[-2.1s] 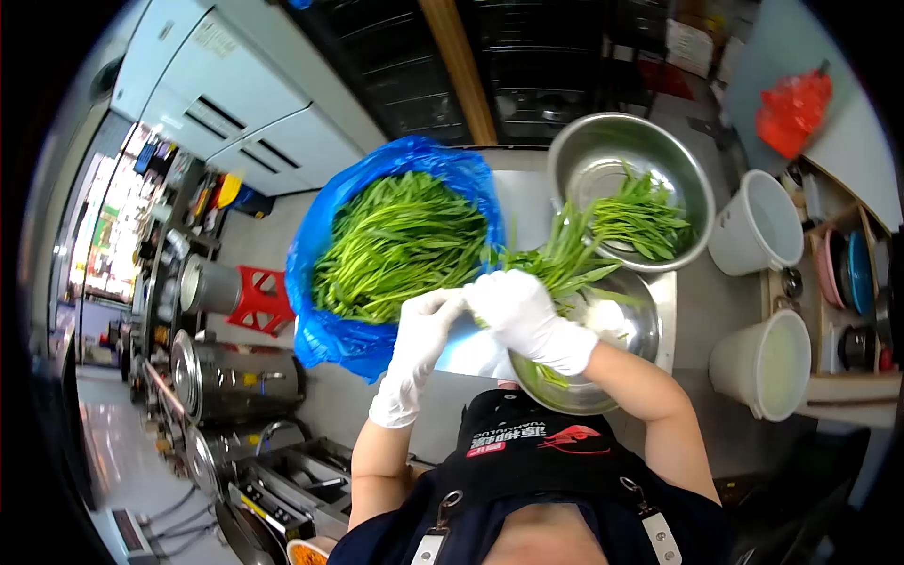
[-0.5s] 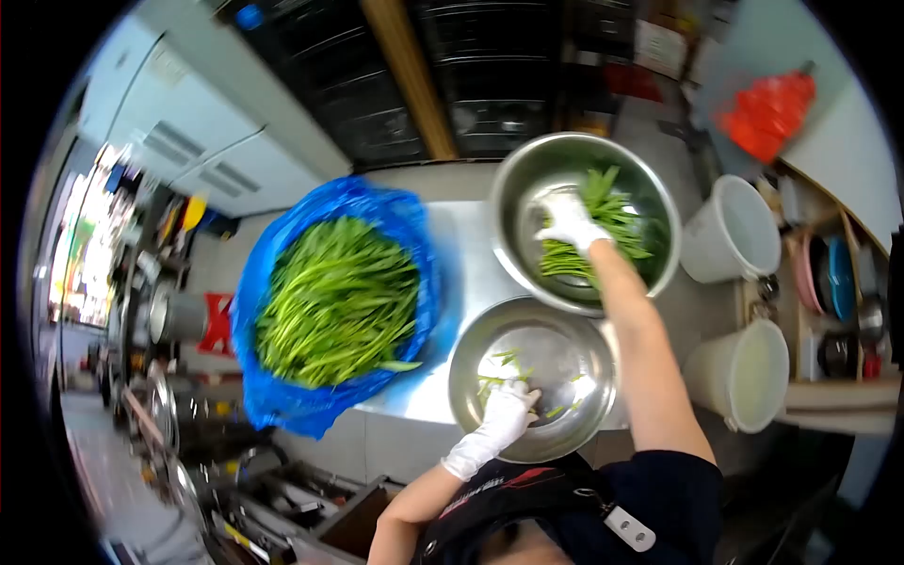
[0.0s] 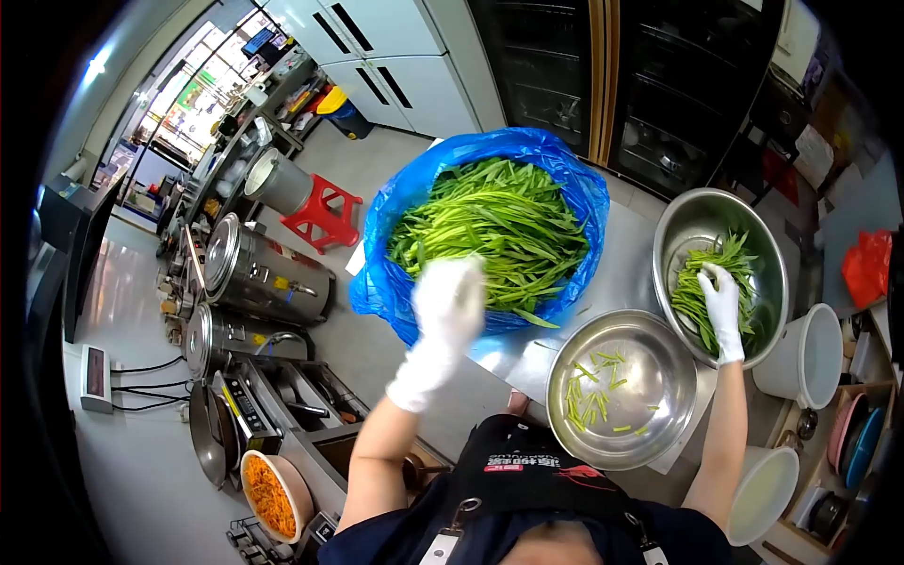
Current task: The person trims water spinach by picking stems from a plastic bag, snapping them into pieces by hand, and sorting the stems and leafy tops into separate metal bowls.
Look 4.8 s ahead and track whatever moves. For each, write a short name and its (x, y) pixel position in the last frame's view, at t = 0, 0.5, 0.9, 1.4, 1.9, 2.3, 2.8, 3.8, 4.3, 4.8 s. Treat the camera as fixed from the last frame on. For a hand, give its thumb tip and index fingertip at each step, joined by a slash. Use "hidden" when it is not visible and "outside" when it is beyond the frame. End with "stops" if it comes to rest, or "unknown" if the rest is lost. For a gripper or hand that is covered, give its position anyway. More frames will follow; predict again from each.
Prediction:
bunch of water spinach tops: hidden hidden hidden hidden hidden hidden hidden (606, 312) (646, 347) (621, 350)
water spinach stalk: hidden (467, 211) (478, 213) (489, 221) (490, 224) (493, 226) (488, 298) (516, 308) (601, 362) hidden
left hand: (477, 273)/(478, 264) (438, 223)/(435, 218) (440, 235)/(439, 229) (470, 275)/(482, 261) (490, 294)/(501, 282) (489, 303)/(499, 292) (449, 303)/(467, 297) (514, 312)/(515, 315) (583, 369)/(590, 360) (472, 255)/(455, 249)
right hand: (703, 276)/(706, 265) (626, 326)/(624, 318) (606, 328)/(605, 321) (543, 297)/(541, 277) (574, 298)/(570, 283) (566, 301)/(557, 290) (527, 309)/(525, 298) (522, 325)/(519, 300) (650, 311)/(644, 308) (616, 305)/(613, 296)

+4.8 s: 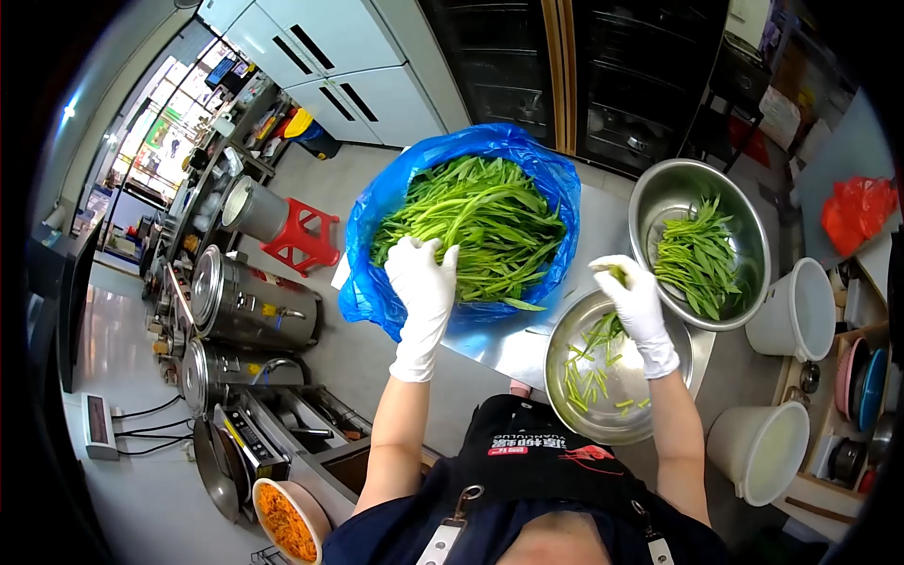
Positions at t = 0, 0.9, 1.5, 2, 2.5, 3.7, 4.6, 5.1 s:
bunch of water spinach tops: (610, 319) (576, 265) (587, 260) (599, 288) (598, 291) (667, 341) (552, 321) (586, 300)
water spinach stalk: (458, 223) (500, 250) (500, 238) (514, 266) (539, 276) hidden hidden hidden
water spinach stalk: hidden hidden hidden hidden hidden (459, 204) (533, 214) (534, 210)
left hand: (453, 250)/(437, 246) (487, 275)/(472, 228) (467, 269)/(461, 259) (457, 282)/(461, 267) (507, 294)/(505, 285) (423, 202)/(420, 200) (476, 257)/(482, 255) (499, 278)/(505, 274)
right hand: (598, 277)/(595, 269) (502, 283)/(502, 278) (588, 222)/(580, 226) (568, 266)/(566, 254) (611, 243)/(605, 242) (693, 306)/(685, 305) (520, 296)/(505, 263) (521, 297)/(511, 272)

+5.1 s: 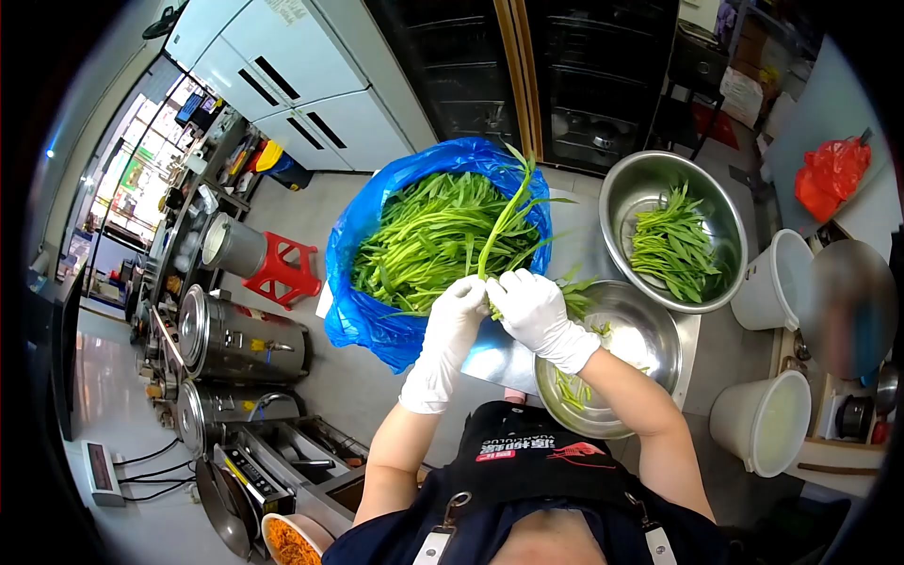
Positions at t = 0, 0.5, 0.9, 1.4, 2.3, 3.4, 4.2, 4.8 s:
bunch of water spinach tops: (565, 299) (586, 322) (592, 307) (597, 298) (621, 338) (609, 332) (546, 311) (564, 300)
water spinach stalk: (504, 219) (510, 253) (519, 287) (526, 283) (581, 324) hidden hidden hidden
water spinach stalk: hidden hidden hidden hidden hidden (438, 223) (460, 271) (509, 268)
left hand: (478, 289)/(484, 284) (474, 299)/(473, 292) (479, 306)/(476, 299) (491, 297)/(490, 292) (583, 330)/(589, 332) (397, 234)/(395, 226) (415, 285)/(415, 274) (472, 303)/(478, 300)
right hand: (502, 305)/(489, 281) (575, 267)/(573, 265) (566, 283)/(549, 268) (605, 243)/(603, 240) (616, 301)/(618, 296) (630, 261)/(621, 265) (505, 281)/(497, 266) (492, 314)/(481, 297)

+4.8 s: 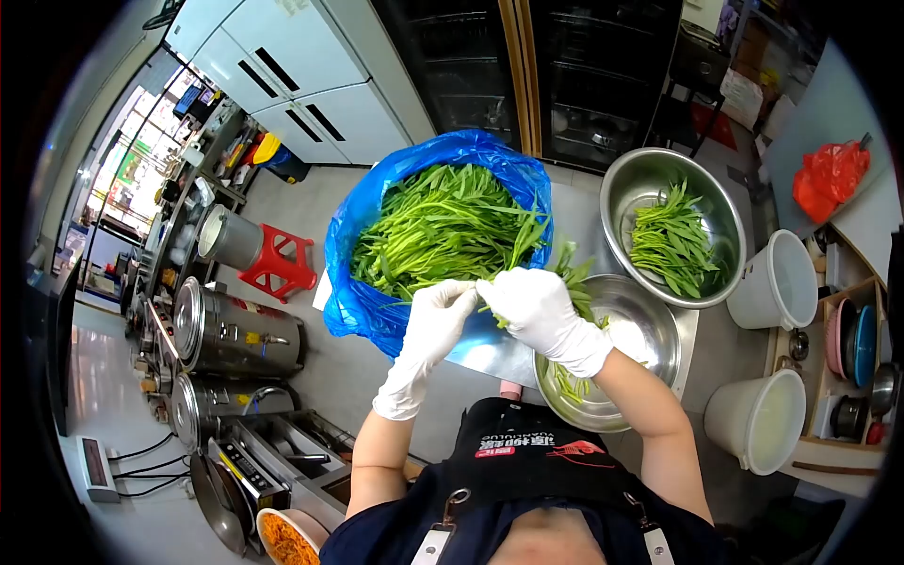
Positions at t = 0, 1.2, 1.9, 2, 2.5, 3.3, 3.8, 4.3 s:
bunch of water spinach tops: (568, 290) (640, 321) (580, 293) (580, 287) (579, 305) (558, 337) (674, 307) (614, 327)
water spinach stalk: hidden (427, 221) (483, 217) (491, 224) (496, 247) (541, 284) hidden hidden
left hand: (475, 292)/(480, 290) (402, 221)/(400, 217) (427, 236)/(427, 227) (436, 246)/(436, 236) (455, 268)/(452, 262) (536, 291)/(541, 289) (486, 283)/(483, 269) (393, 280)/(385, 275)
right hand: (496, 302)/(485, 286) (677, 268)/(667, 267) (545, 249)/(540, 233) (540, 244)/(537, 227) (590, 228)/(583, 226) (550, 279)/(550, 272) (704, 263)/(699, 259) (634, 265)/(630, 262)

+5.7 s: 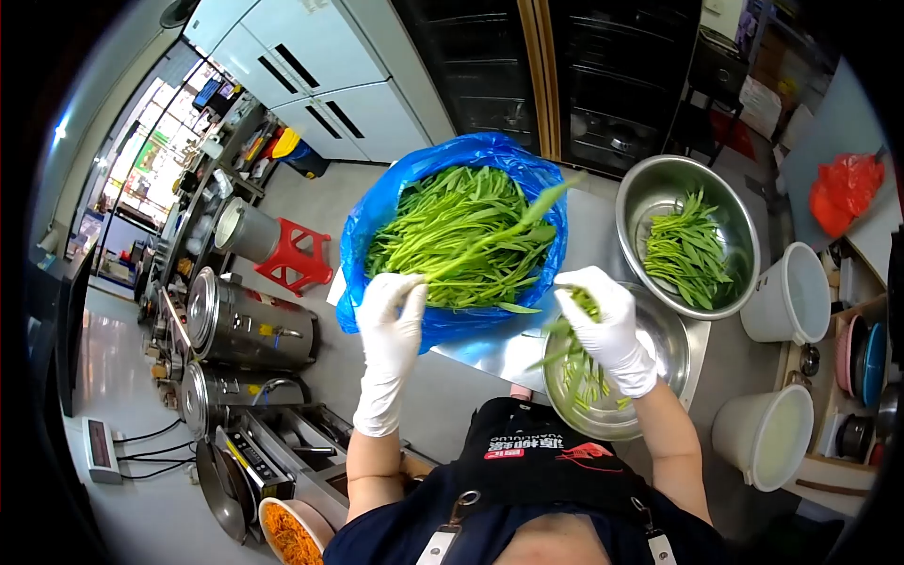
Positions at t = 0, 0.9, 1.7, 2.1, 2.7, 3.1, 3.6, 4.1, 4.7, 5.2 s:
bunch of water spinach tops: (582, 339) (670, 322) (619, 346) (616, 338) (622, 274) (628, 290) (624, 357) (654, 346) (632, 351) (617, 323)
water spinach stalk: (494, 240) (561, 329) hidden hidden hidden hidden hidden hidden hidden hidden
water spinach stalk: hidden hidden (458, 252) (469, 243) (546, 257) (548, 306) (598, 333) hidden hidden hidden
water spinach stalk: hidden hidden hidden hidden hidden hidden hidden (480, 269) (468, 247) (506, 272)
left hand: (422, 288)/(418, 279) (551, 332)/(551, 317) (443, 283)/(441, 278) (434, 258)/(433, 256) (501, 278)/(504, 288) (542, 307)/(543, 316) (598, 329)/(602, 331) (473, 304)/(472, 300) (397, 278)/(399, 273) (416, 302)/(418, 289)
right hand: (562, 294)/(561, 281) (680, 280)/(673, 280) (622, 290)/(616, 286) (605, 289)/(604, 285) (546, 314)/(536, 287) (558, 317)/(552, 301) (631, 298)/(626, 299) (672, 287)/(667, 287) (631, 296)/(627, 295) (591, 284)/(589, 277)

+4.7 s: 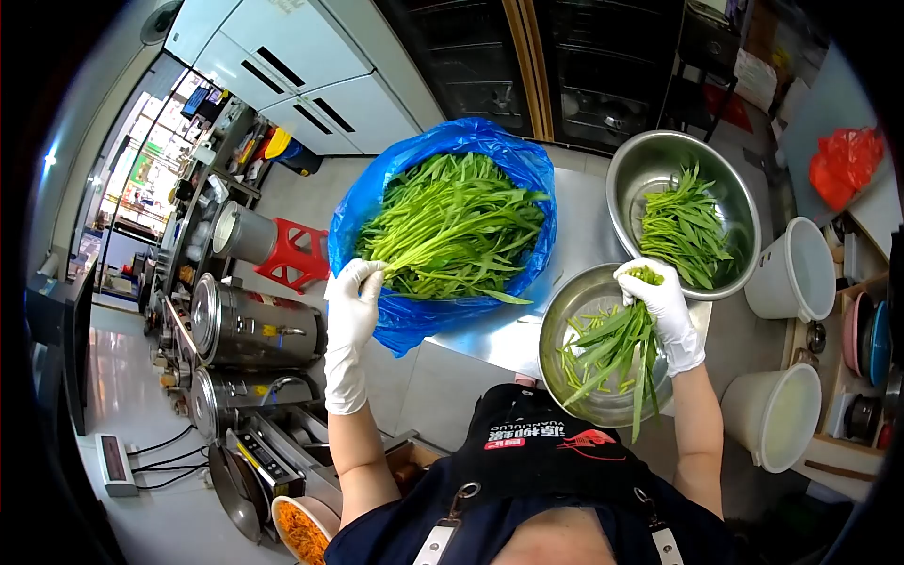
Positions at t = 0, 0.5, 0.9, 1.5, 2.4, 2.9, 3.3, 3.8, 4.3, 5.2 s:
bunch of water spinach tops: (621, 339) (596, 314) (594, 297) (580, 306) (665, 267) (756, 245) (707, 233) (686, 230) (661, 238) (661, 238)
water spinach stalk: (449, 237) (486, 261) (511, 288) (495, 286) (543, 284) (592, 350) (600, 356) hidden hidden hidden
left hand: (379, 274)/(381, 268) (397, 297)/(397, 285) (427, 312)/(441, 294) (449, 301)/(454, 287) (537, 291)/(541, 300) (601, 352)/(600, 344) (603, 377)/(605, 369) (565, 341)/(571, 328) (420, 278)/(426, 272) (380, 275)/(384, 274)
right hand: (621, 279)/(618, 278) (573, 270)/(571, 262) (542, 293)/(533, 282) (538, 280)/(533, 272) (551, 306)/(551, 289) (751, 188)/(751, 179) (646, 243)/(650, 239) (648, 232)/(655, 209) (524, 288)/(523, 277) (524, 262)/(516, 250)

